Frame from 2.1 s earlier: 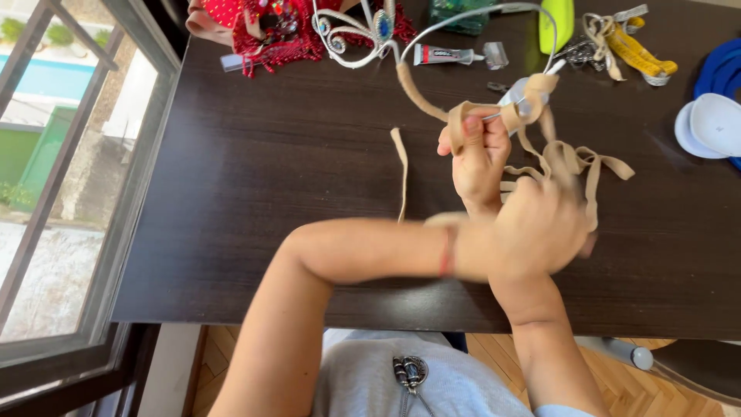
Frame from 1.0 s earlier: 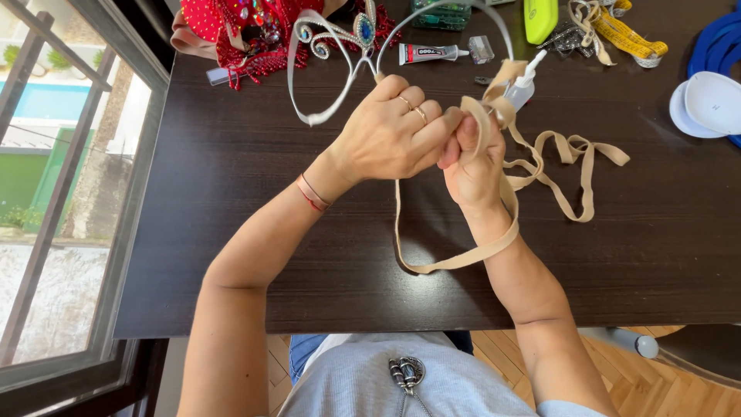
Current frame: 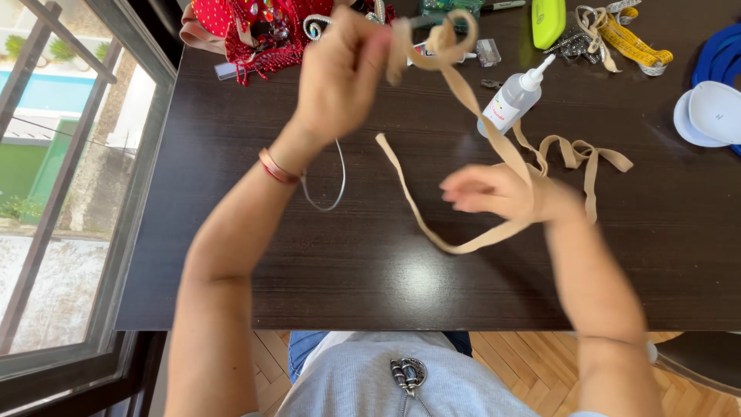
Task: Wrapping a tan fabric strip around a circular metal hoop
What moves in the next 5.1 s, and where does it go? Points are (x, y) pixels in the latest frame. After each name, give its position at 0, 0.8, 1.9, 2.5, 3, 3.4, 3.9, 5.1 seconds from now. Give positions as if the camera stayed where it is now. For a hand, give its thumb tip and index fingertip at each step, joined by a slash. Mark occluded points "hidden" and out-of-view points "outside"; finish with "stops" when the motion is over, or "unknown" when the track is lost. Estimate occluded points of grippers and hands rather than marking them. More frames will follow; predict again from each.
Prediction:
double-loop metal wire hoop: (338, 133) (357, 136) (386, 211) (400, 206) (397, 61) (383, 58) (401, 44) (351, 118)
tan fabric strip: (457, 75) (419, 131) (454, 209) (463, 221) (461, 55) (437, 49) (514, 111) (448, 92)
left hand: (387, 46)/(386, 51) (392, 44)/(384, 61) (417, 75)/(427, 111) (345, 87)/(414, 133) (449, 118)/(395, 36) (467, 122)/(391, 61) (513, 189)/(516, 153) (417, 87)/(407, 77)
right hand: (466, 197)/(456, 181) (521, 97)/(515, 100) (447, 133)/(439, 100) (469, 126)/(459, 120) (463, 123)/(460, 124) (450, 123)/(448, 128) (508, 128)/(455, 116) (484, 146)/(473, 132)

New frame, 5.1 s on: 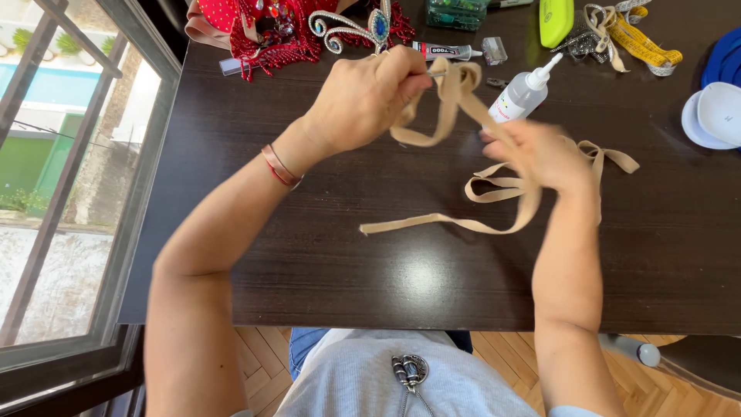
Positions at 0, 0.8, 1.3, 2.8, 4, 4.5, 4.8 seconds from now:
double-loop metal wire hoop: (359, 116) (386, 184) (392, 202) (406, 218) (400, 134) (395, 60) (366, 94)
tan fabric strip: (457, 90) (453, 180) (461, 203) (482, 234) (492, 154) (453, 31) (467, 57)
left hand: (427, 85)/(417, 75) (444, 82)/(441, 97) (451, 101)/(441, 119) (425, 154)/(434, 166) (407, 152)/(395, 124) (439, 83)/(379, 53) (504, 98)/(406, 45)
right hand: (493, 145)/(481, 131) (486, 108)/(484, 89) (464, 125)/(450, 96) (473, 132)/(465, 119) (469, 118)/(457, 119) (464, 120)/(455, 125) (466, 129)/(458, 126)

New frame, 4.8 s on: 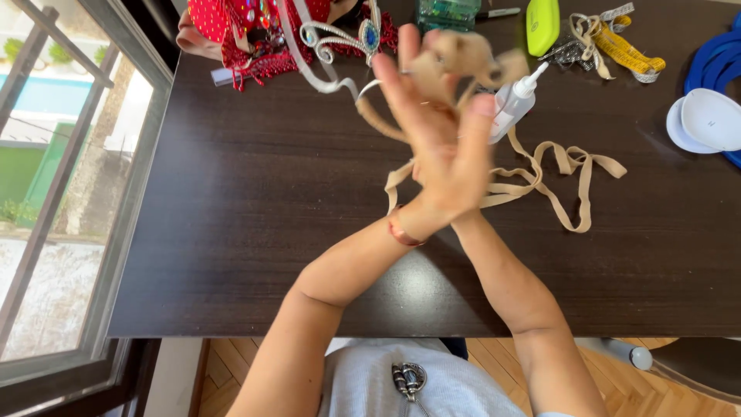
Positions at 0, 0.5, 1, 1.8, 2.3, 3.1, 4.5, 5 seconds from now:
double-loop metal wire hoop: (358, 97) (424, 53) (372, 98) (348, 157) (372, 185) (391, 227) (398, 62) (361, 131)
tan fabric strip: (457, 60) (526, 116) (484, 137) (443, 124) (428, 175) (441, 223) (471, 71) (450, 148)
left hand: (493, 100)/(396, 48) (480, 173)/(505, 155) (453, 147)/(465, 125) (427, 86)/(419, 98) (413, 77)/(408, 92) (406, 77)/(431, 121) (433, 114)/(453, 87) (444, 157)/(446, 146)
right hand: (457, 131)/(449, 128) (486, 128)/(477, 132) (458, 148)/(451, 159) (466, 136)/(509, 66) (510, 117)/(507, 111) (450, 146)/(446, 113) (471, 140)/(455, 147) (447, 164)/(436, 163)

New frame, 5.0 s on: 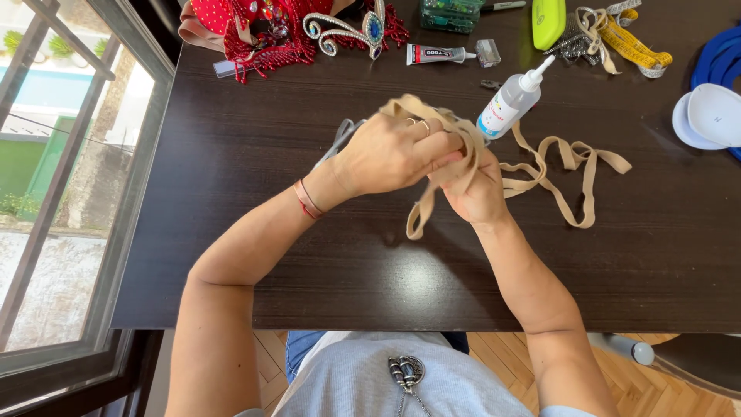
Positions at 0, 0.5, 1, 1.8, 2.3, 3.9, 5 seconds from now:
double-loop metal wire hoop: (365, 127) (328, 94) (344, 140) (382, 200) (336, 157) (347, 187) (344, 179)
tan fabric strip: (454, 145) (445, 84) (443, 78) (489, 168) (433, 117) (448, 144) (431, 151)
left hand: (448, 154)/(450, 142) (394, 107)/(390, 96) (355, 34)/(361, 49) (430, 110)/(432, 121) (391, 78)/(384, 93) (400, 99)/(394, 115) (398, 94)/(399, 105)
right hand: (451, 161)/(440, 160) (578, 102)/(568, 125) (717, 90)/(731, 94) (514, 145)/(502, 109) (531, 128)/(544, 116) (468, 119)/(473, 111) (549, 116)/(556, 90)

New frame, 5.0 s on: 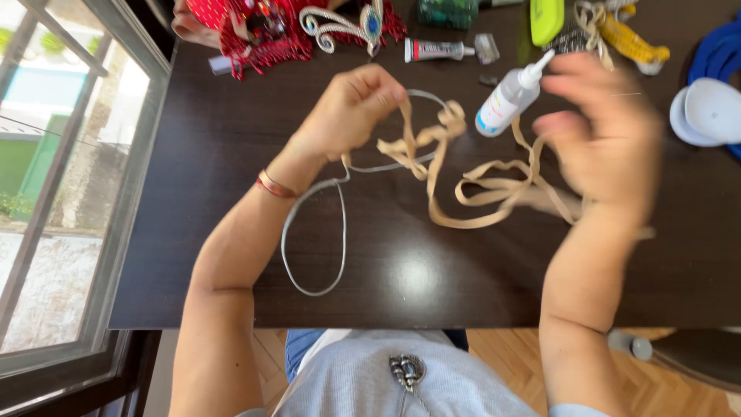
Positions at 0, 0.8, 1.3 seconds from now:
tan fabric strip: (434, 145) (444, 131) (443, 122)
left hand: (401, 86)/(401, 98) (392, 82)/(386, 99) (395, 75)/(391, 91)
right hand: (554, 108)/(561, 82) (659, 58)/(642, 60) (686, 101)/(635, 101)

